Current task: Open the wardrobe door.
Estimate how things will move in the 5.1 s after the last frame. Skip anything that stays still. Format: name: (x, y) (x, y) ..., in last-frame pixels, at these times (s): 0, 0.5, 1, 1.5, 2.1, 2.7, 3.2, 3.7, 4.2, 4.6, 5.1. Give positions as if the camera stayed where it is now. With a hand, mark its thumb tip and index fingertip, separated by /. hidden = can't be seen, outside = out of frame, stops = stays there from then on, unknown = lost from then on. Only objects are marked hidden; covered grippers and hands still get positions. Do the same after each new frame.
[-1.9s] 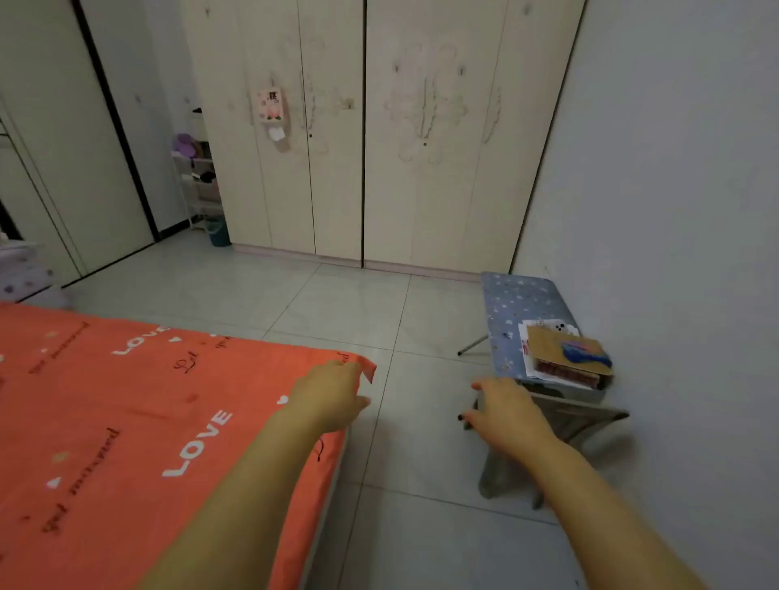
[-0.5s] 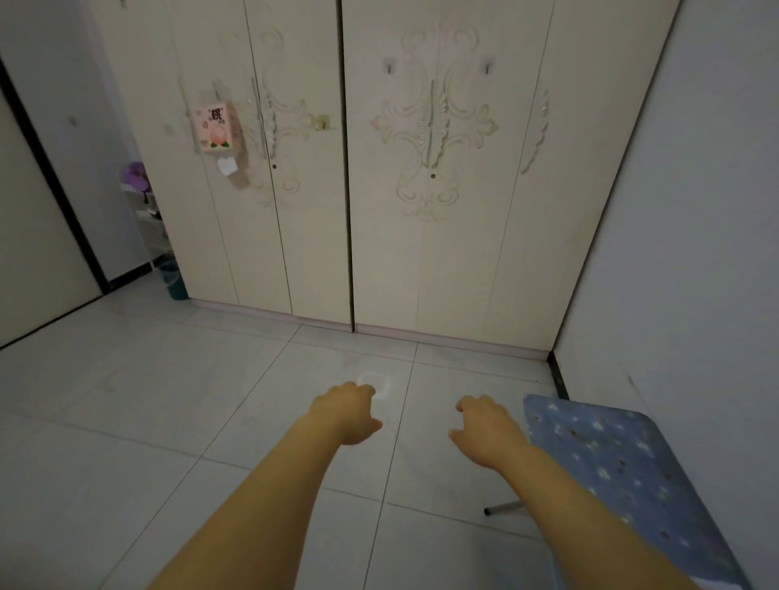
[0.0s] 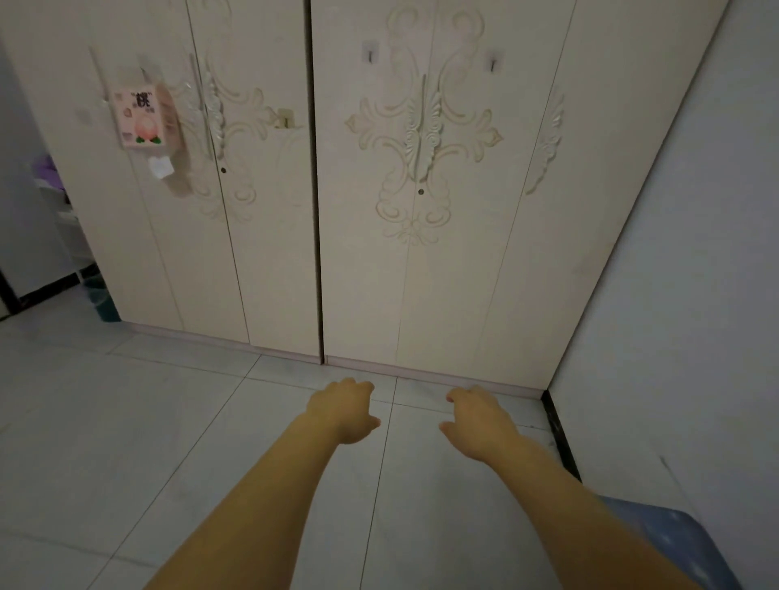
cream wardrobe door with keyhole: (466, 182) (466, 182) (466, 182) (466, 182) (466, 182) (493, 120) (495, 110) (512, 95) (564, 93) (609, 86) (643, 87)
left hand: (379, 415)/(370, 379) (375, 293)/(366, 279) (370, 243)/(366, 234) (384, 189)/(384, 177) (413, 126)/(414, 105) (413, 122)/(416, 105) (411, 111)/(416, 97) (445, 113)/(440, 89) (507, 129)/(512, 100) (543, 141)/(530, 107) (566, 154)/(574, 118)
right hand: (438, 418)/(447, 393) (426, 300)/(431, 292) (409, 248)/(417, 244) (405, 199)/(412, 193) (424, 123)/(435, 106) (425, 121)/(440, 102) (430, 123)/(440, 102) (459, 110)/(466, 92) (504, 83)/(501, 59) (548, 102)/(553, 77) (578, 114)/(590, 98)

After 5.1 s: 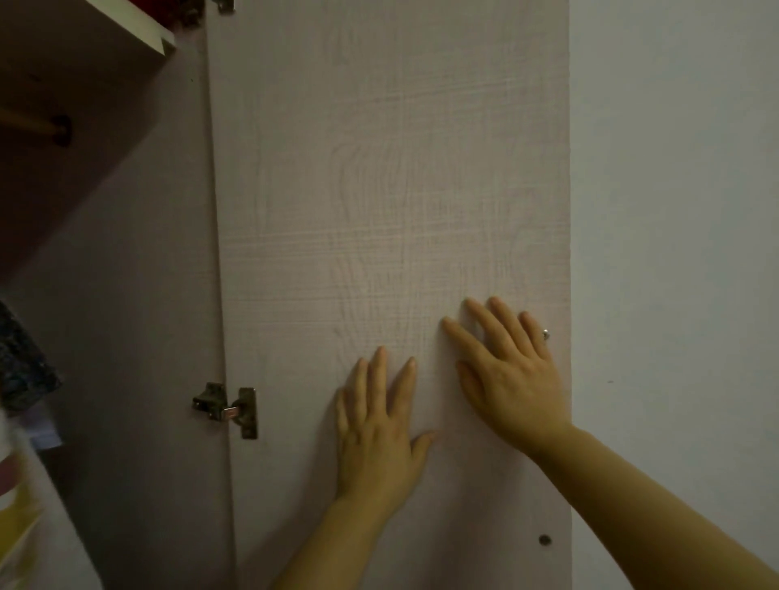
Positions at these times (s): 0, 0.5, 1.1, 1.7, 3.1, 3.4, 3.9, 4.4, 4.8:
cream wardrobe door with keyhole: (396, 280) (420, 300) (252, 352) (252, 352) hidden hidden hidden hidden hidden
left hand: (439, 437)/(413, 358) (403, 420)/(367, 363) outside unknown
right hand: (463, 355)/(455, 317) (427, 368)/(411, 334) outside/(41, 529) outside unknown

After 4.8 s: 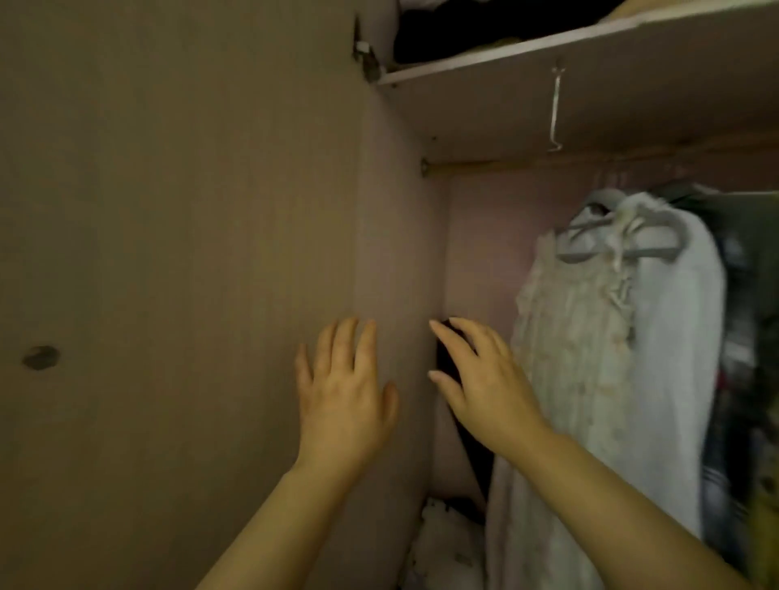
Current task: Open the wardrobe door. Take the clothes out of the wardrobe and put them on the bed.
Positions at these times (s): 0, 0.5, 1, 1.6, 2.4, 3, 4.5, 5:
cream patterned dress on gray hanger: (570, 401) (570, 401) (570, 401) (586, 295) (575, 290) (565, 373) hidden hidden
left hand: (386, 401)/(365, 339) (506, 338)/(483, 296) (547, 281)/(524, 250) (562, 233)/(549, 209) (547, 217)/(540, 194) (530, 289)/(521, 265) unknown
right hand: (432, 369)/(435, 319) (546, 336)/(543, 295) (572, 240)/(564, 207) (600, 228)/(618, 188) (594, 211)/(608, 173) (593, 293)/(605, 258) unknown

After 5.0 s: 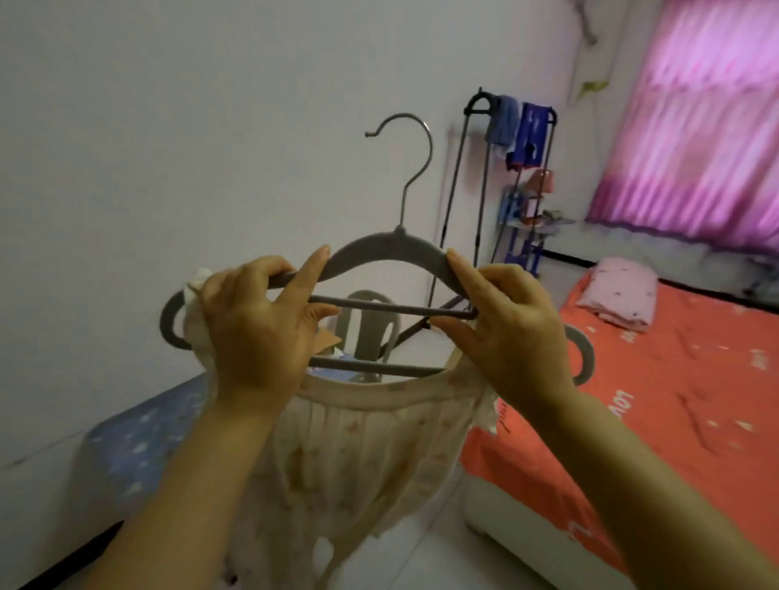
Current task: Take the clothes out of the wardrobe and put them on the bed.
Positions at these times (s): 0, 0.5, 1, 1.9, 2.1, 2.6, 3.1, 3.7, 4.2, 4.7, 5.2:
cream patterned dress on gray hanger: (353, 474) (631, 394) (629, 329) (626, 320) (619, 326) (594, 372) (576, 338) hidden hidden hidden hidden
left hand: (325, 292)/(309, 242) (594, 268)/(584, 239) (628, 243)/(626, 222) (624, 275)/(628, 257) (615, 284)/(617, 269) (585, 332)/(581, 320) (547, 297)/(540, 289) (375, 325)/(351, 311) (138, 554)/(75, 577) unknown
right hand: (438, 318)/(455, 253) (668, 300)/(695, 253) (687, 264)/(712, 233) (664, 283)/(676, 263) (648, 295)/(657, 278) (611, 351)/(615, 343) (569, 309)/(567, 298) (415, 321)/(397, 301) (213, 463)/(146, 436) outside unknown

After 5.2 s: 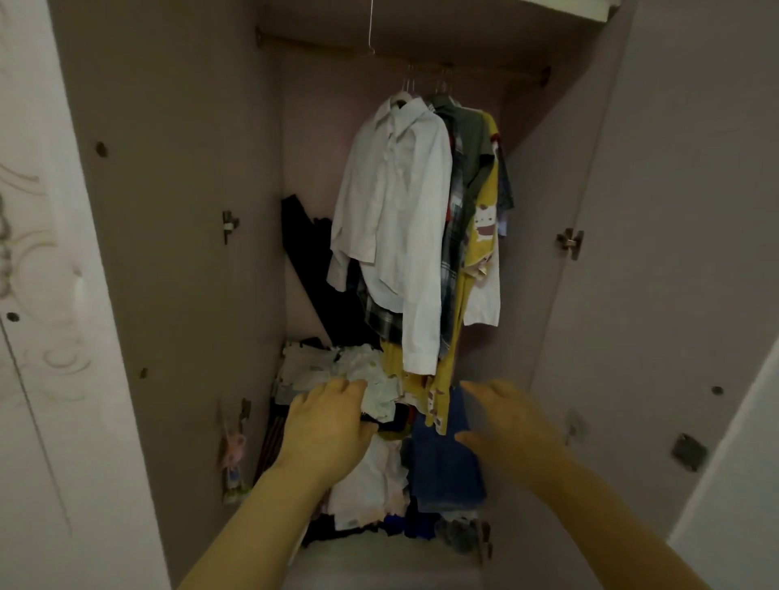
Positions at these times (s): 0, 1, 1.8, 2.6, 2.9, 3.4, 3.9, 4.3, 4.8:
white collared shirt on white hanger: (392, 219) (392, 219) (412, 184) (395, 220) (399, 271) (423, 342) (511, 436) outside hidden
left hand: (381, 410)/(370, 369) (383, 194)/(373, 176) (383, 141)/(376, 124) (387, 152)/(381, 129) (392, 206)/(389, 191) (418, 267)/(417, 258) (522, 327)/(524, 323) outside unknown
right hand: (451, 429)/(455, 378) (397, 183)/(395, 158) (409, 106)/(416, 89) (401, 150)/(402, 139) (404, 206)/(402, 197) (439, 268)/(441, 260) (549, 346)/(559, 336) outside unknown

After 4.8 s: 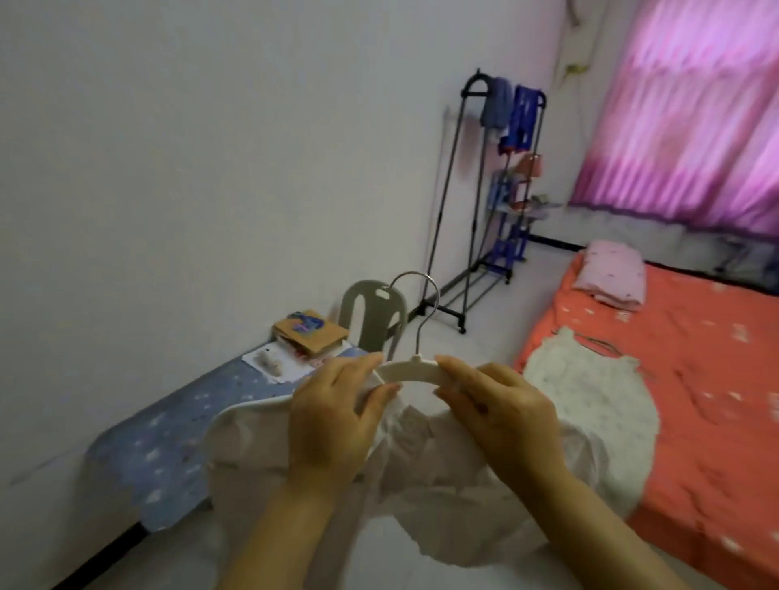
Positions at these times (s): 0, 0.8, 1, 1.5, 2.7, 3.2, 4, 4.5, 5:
white collared shirt on white hanger: (408, 487) (675, 397) (655, 373) (615, 321) (602, 356) (603, 334) hidden hidden hidden
left hand: (398, 382)/(379, 355) (676, 322)/(657, 312) (658, 313)/(646, 303) (631, 279)/(626, 273) (597, 325)/(590, 317) (584, 301)/(575, 293) (416, 356)/(387, 345) outside unknown
right hand: (440, 387)/(441, 360) (699, 348)/(705, 324) (683, 332)/(687, 312) (655, 292)/(660, 278) (618, 341)/(617, 335) (605, 315)/(604, 308) (441, 341)/(418, 319) (252, 547)/(175, 538) unknown

